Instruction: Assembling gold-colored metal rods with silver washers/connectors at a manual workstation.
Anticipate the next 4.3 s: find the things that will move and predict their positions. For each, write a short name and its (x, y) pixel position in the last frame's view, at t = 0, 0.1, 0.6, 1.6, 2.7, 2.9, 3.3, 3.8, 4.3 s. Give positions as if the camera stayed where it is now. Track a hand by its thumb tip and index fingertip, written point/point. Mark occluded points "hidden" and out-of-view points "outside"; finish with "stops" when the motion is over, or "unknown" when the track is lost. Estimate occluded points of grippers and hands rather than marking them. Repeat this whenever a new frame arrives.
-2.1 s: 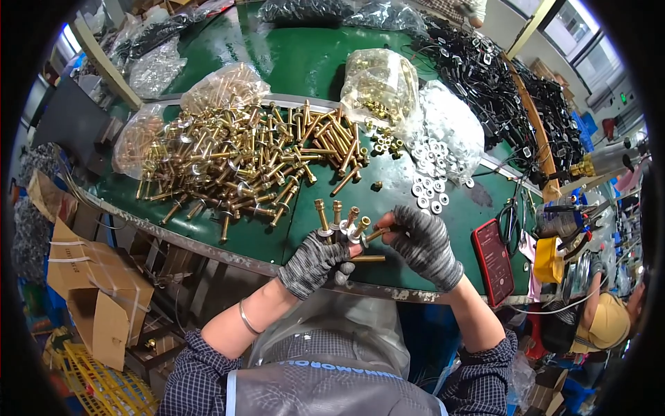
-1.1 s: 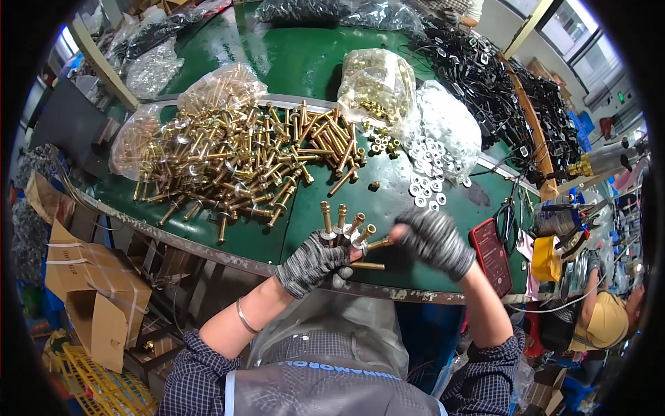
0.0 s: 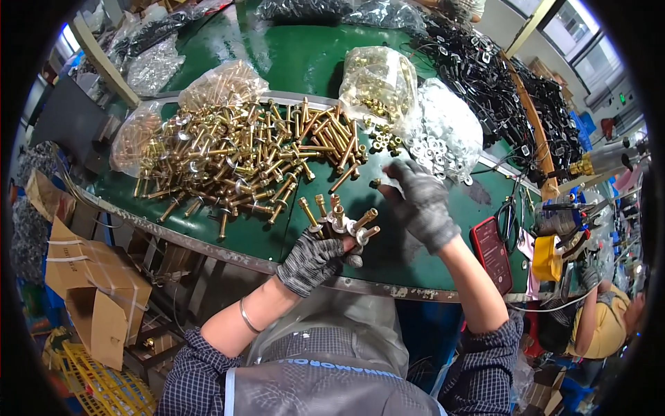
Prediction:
bunch of gold bolts: (339, 225) (341, 224) (344, 220) (350, 227) (159, 133) hidden hidden hidden hidden
small brass nut: (375, 183) (377, 189) (389, 220) (392, 246) hidden hidden hidden hidden hidden
left hand: (354, 240)/(357, 230) (354, 236)/(357, 227) (355, 234)/(356, 227) (363, 241)/(363, 239) (161, 132)/(156, 123) (175, 126)/(167, 111) (349, 220)/(352, 203) (329, 199)/(344, 202) (330, 201)/(345, 210)
right hand: (377, 188)/(380, 181) (377, 176)/(382, 167) (387, 229)/(388, 215) (388, 247)/(405, 237) (386, 213)/(386, 205) (359, 189)/(353, 178) (339, 177)/(348, 175) (346, 175)/(353, 170) (356, 190)/(351, 180)

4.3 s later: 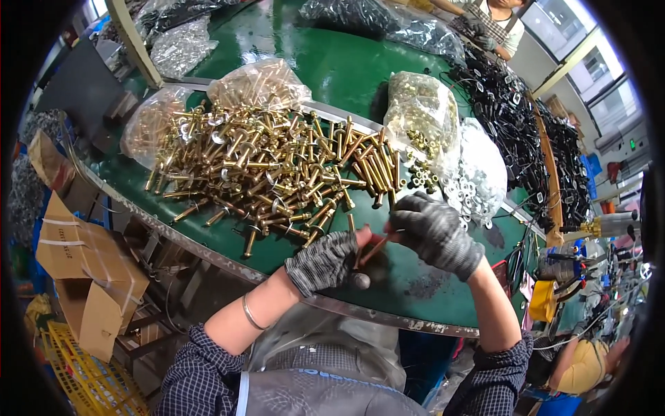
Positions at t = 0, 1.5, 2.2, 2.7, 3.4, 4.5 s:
bunch of gold bolts: (364, 248) (377, 250) (393, 303) (390, 264) (390, 275) (398, 272)
silver washer: hidden hidden hidden hidden (404, 280) (394, 262)
left hand: (373, 235)/(382, 242) (387, 251)/(394, 250) (400, 332)/(410, 318) (395, 280)/(400, 268) (395, 287)/(387, 287) (394, 286)/(392, 284)
right hand: (397, 226)/(394, 215) (412, 232)/(413, 213) (388, 297)/(393, 278) (441, 220)/(447, 214) (408, 273)/(396, 268) (437, 216)/(435, 207)

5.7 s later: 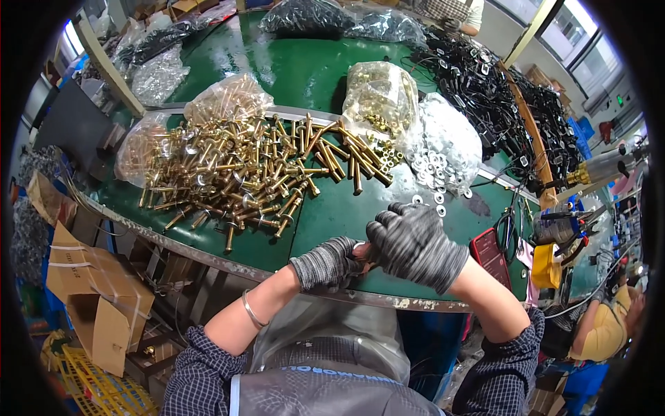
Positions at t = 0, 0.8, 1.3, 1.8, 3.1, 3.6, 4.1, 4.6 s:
bunch of gold bolts: (363, 255) (348, 233) (344, 231) (361, 234) (359, 245) (359, 240) (360, 240) (354, 246)
silver washer: hidden (345, 230) (346, 231) (347, 233) (350, 241) (345, 237) (340, 236) (333, 236)
small brass nut: hidden (343, 211) (336, 210) (345, 213) (351, 228) (343, 223) (338, 219) (326, 218)
small brass nut: hidden hidden hidden hidden hidden (369, 232) (363, 229) (352, 230)
left hand: (369, 263)/(365, 268) (357, 263)/(362, 257) (355, 263)/(361, 254) (368, 239)/(363, 250) (361, 263)/(367, 258) (362, 257)/(367, 254) (362, 252)/(365, 249) (356, 257)/(361, 250)
right hand: (376, 235)/(380, 222) (365, 233)/(362, 215) (359, 236)/(354, 221) (397, 168)/(397, 162) (372, 242)/(380, 229) (376, 237)/(382, 223) (390, 193)/(395, 186) (420, 176)/(425, 171)

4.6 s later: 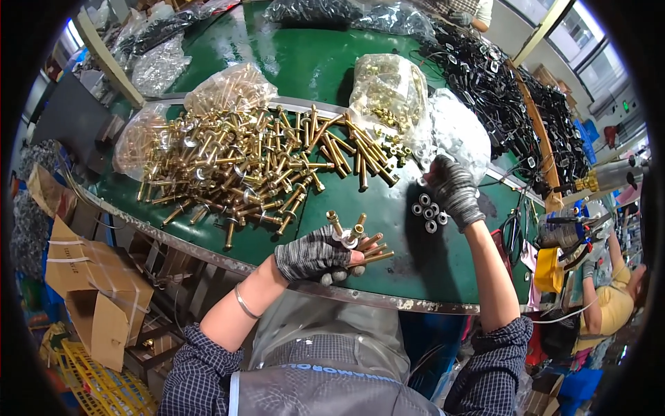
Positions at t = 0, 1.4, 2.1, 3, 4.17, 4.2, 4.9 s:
bunch of gold bolts: (361, 245) (368, 257) (363, 255) (367, 260) (365, 247) (366, 247) (366, 257)
silver washer: (339, 234) (348, 248) (343, 245) (349, 248) (348, 236) (348, 236) (347, 248)
small brass nut: (331, 215) (347, 235) (340, 228) (348, 232) (343, 219) (344, 219) (346, 236)
small brass nut: (359, 229) (372, 250) (365, 246) (371, 251) (368, 234) (369, 234) (371, 248)
small brass nut: hidden hidden (386, 205) (381, 236) (374, 216) (375, 216) (377, 226)
left hand: (362, 257)/(367, 249) (365, 270)/(372, 264) (362, 268)/(369, 264) (355, 272)/(370, 260) (366, 266)/(367, 256) (367, 266)/(368, 255) (357, 273)/(370, 256)
right hand: (429, 174)/(434, 169) (404, 175)/(404, 167) (393, 212)/(388, 202) (384, 243)/(394, 233) (453, 217)/(461, 205) (452, 217)/(461, 206) (384, 233)/(387, 232)

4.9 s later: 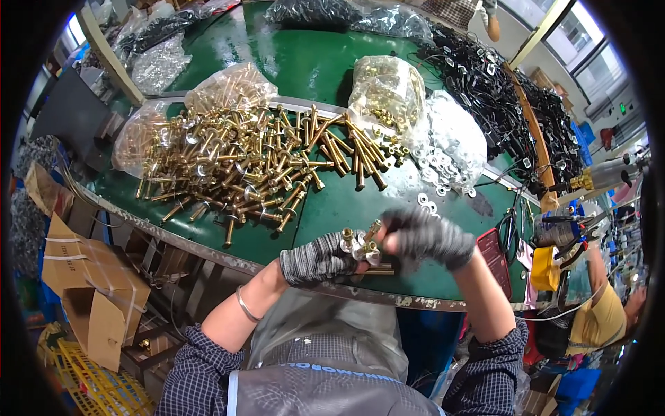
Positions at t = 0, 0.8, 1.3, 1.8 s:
right hand: (385, 230)/(387, 229) (390, 249)/(390, 234) (393, 259)/(396, 243) (413, 239)/(418, 225)

